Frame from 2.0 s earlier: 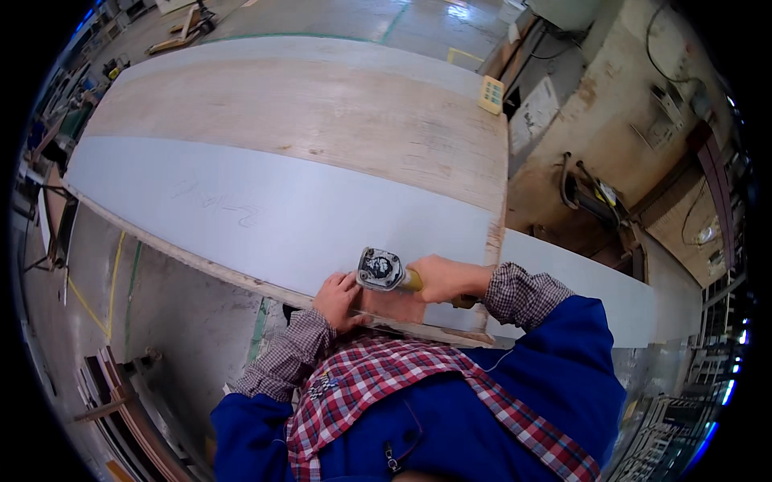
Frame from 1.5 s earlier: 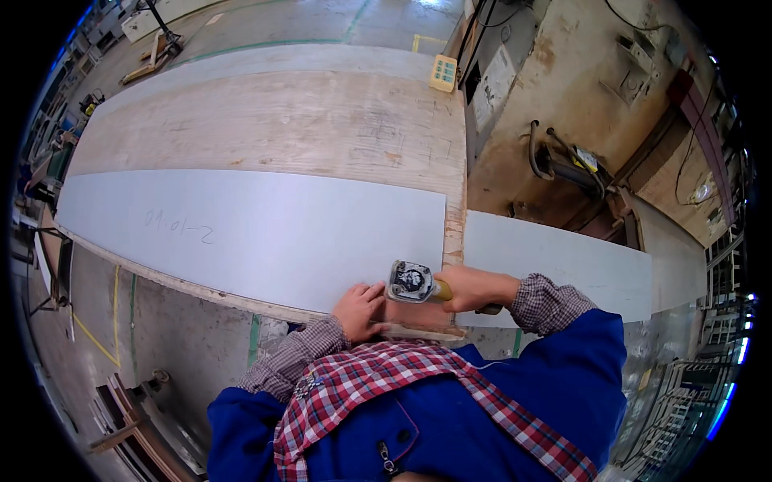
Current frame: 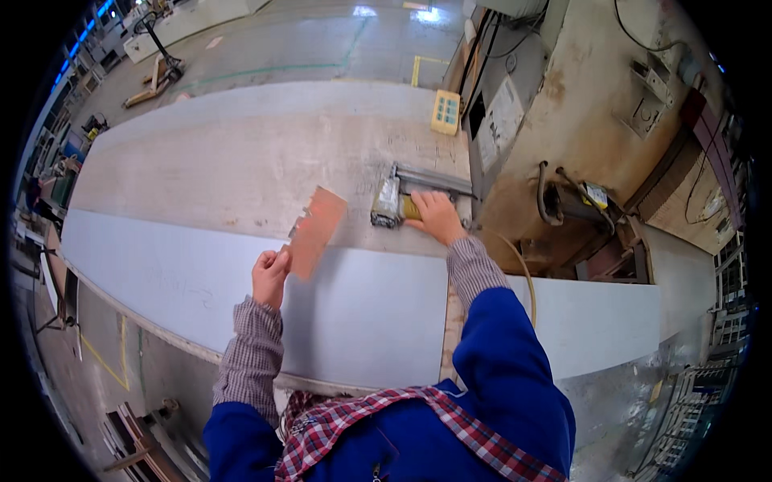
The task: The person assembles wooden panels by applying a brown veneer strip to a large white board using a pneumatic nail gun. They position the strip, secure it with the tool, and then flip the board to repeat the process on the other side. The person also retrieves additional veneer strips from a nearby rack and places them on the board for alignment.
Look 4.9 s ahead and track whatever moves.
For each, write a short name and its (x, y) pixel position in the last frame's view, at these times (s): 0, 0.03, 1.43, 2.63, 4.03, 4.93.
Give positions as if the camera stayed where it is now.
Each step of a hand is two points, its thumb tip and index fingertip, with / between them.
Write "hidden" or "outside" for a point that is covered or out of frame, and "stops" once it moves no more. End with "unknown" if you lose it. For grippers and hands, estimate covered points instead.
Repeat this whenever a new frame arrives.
pink notched spacer plate: (314, 233) (313, 222) (351, 185) stops
long brown panel with white back: (247, 295) (247, 295) (153, 278) (106, 267) (173, 249) (211, 272)
left hand: (290, 262)/(282, 261) (290, 248)/(283, 248) (360, 311)/(358, 267) (211, 310)/(199, 279) (438, 308)/(395, 267) (293, 264)/(245, 235)
right hand: (408, 222)/(411, 193) (412, 222)/(415, 195) (417, 327)/(442, 300) (348, 346)/(372, 300) (546, 318)/(572, 272) (465, 294)/(504, 280)

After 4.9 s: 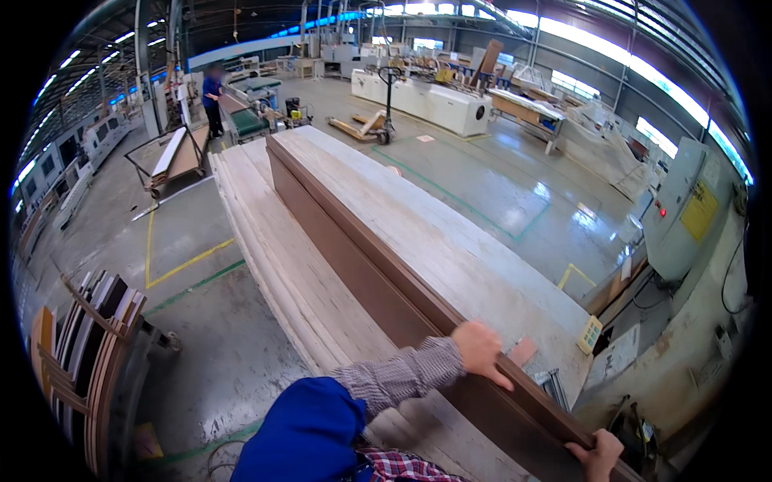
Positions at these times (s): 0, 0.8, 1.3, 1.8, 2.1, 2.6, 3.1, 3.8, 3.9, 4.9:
long brown panel with white back: (440, 355) (569, 443) (608, 464) (543, 409) (513, 389) (502, 379) (628, 443) outside outside hidden
left hand: (504, 387)/(480, 350) (408, 304)/(404, 272) (459, 355)/(446, 321) (521, 376)/(514, 338) (498, 359)/(483, 326) (353, 273)/(345, 271) (348, 300)/(343, 299) (396, 367)/(382, 361) (401, 374)/(386, 368) outside
right hand: (571, 447)/(594, 445) (458, 361)/(486, 354) (518, 416)/(545, 410) (612, 467)/(631, 457) (528, 399)/(559, 377) (508, 384)/(537, 384) (560, 432)/(587, 429) (553, 429)/(556, 442) (559, 432)/(561, 444) outside

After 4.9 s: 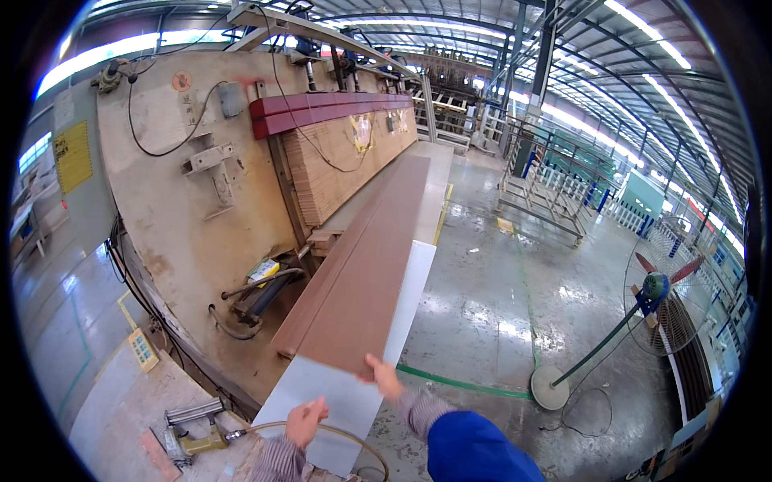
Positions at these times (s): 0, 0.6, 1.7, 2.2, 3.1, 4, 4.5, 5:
long brown panel with white back: (368, 265) (363, 227) hidden hidden hidden hidden hidden hidden
left hand: (320, 409)/(324, 414) outside unknown
right hand: (368, 355)/(360, 359) (265, 451)/(259, 438) unknown

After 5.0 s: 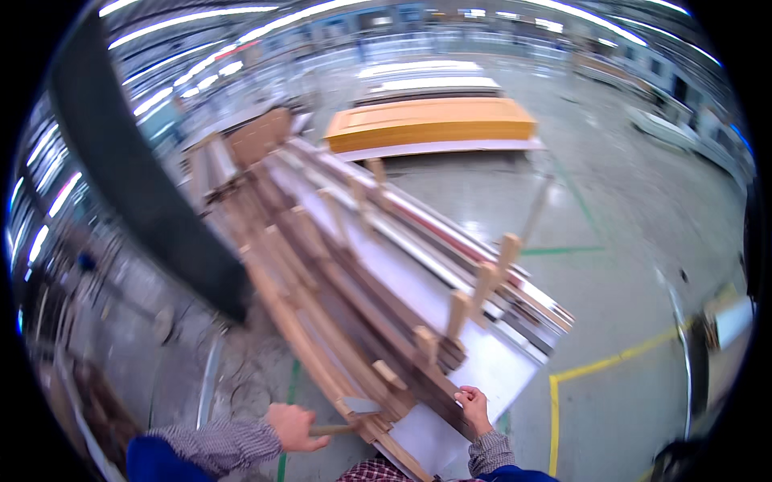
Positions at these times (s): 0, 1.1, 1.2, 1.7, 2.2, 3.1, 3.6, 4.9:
long narrow brown trim strip: (356, 295) (564, 415) (528, 409) outside hidden hidden hidden hidden

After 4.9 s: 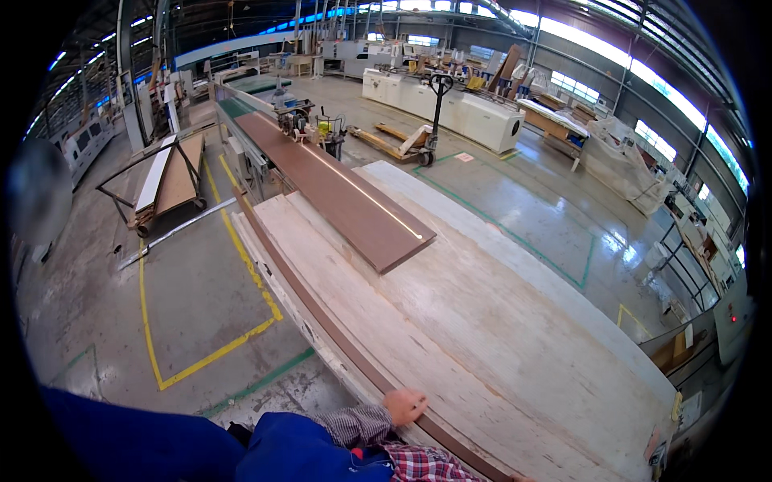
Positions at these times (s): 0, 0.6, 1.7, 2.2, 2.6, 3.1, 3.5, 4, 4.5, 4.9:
long narrow brown trim strip: (386, 388) (386, 402) (376, 403) stops
left hand: (426, 406)/(422, 400) (424, 427)/(414, 423) (422, 425)/(413, 424) (419, 423)/(413, 421) (419, 425)/(417, 419) (420, 427)/(417, 420) (420, 425)/(416, 421) (420, 422)/(413, 422) (414, 422)/(406, 422) (400, 421)/(397, 418)
right hand: outside/(508, 477) outside (491, 480)/outside (493, 475)/(489, 479) (492, 476)/(490, 480) (493, 474)/(491, 480) (493, 474)/(489, 480) (494, 474)/(489, 480) (490, 473)/(487, 481) (500, 470)/(499, 472)

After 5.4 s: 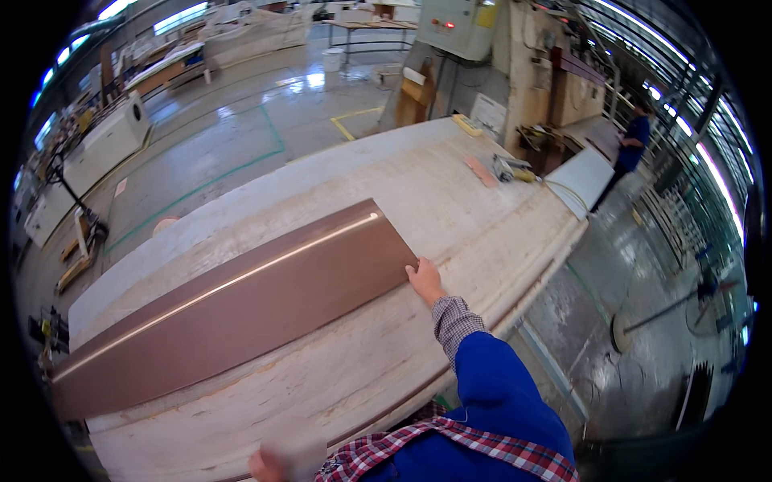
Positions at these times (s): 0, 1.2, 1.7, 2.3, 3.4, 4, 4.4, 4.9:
long brown panel with glue line: (229, 313) (212, 324) (229, 327) (278, 350) (196, 376) stops
left hand: (271, 454)/(266, 453) (337, 228)/(314, 236) (353, 225)/(322, 231) (439, 230)/(407, 233) outside outside outside outside
right hand: (408, 268)/(417, 262) (454, 266)/(458, 224) (471, 262)/(473, 224) (526, 254)/(526, 223) (256, 453)/(249, 450) (145, 426)/(136, 415) stops

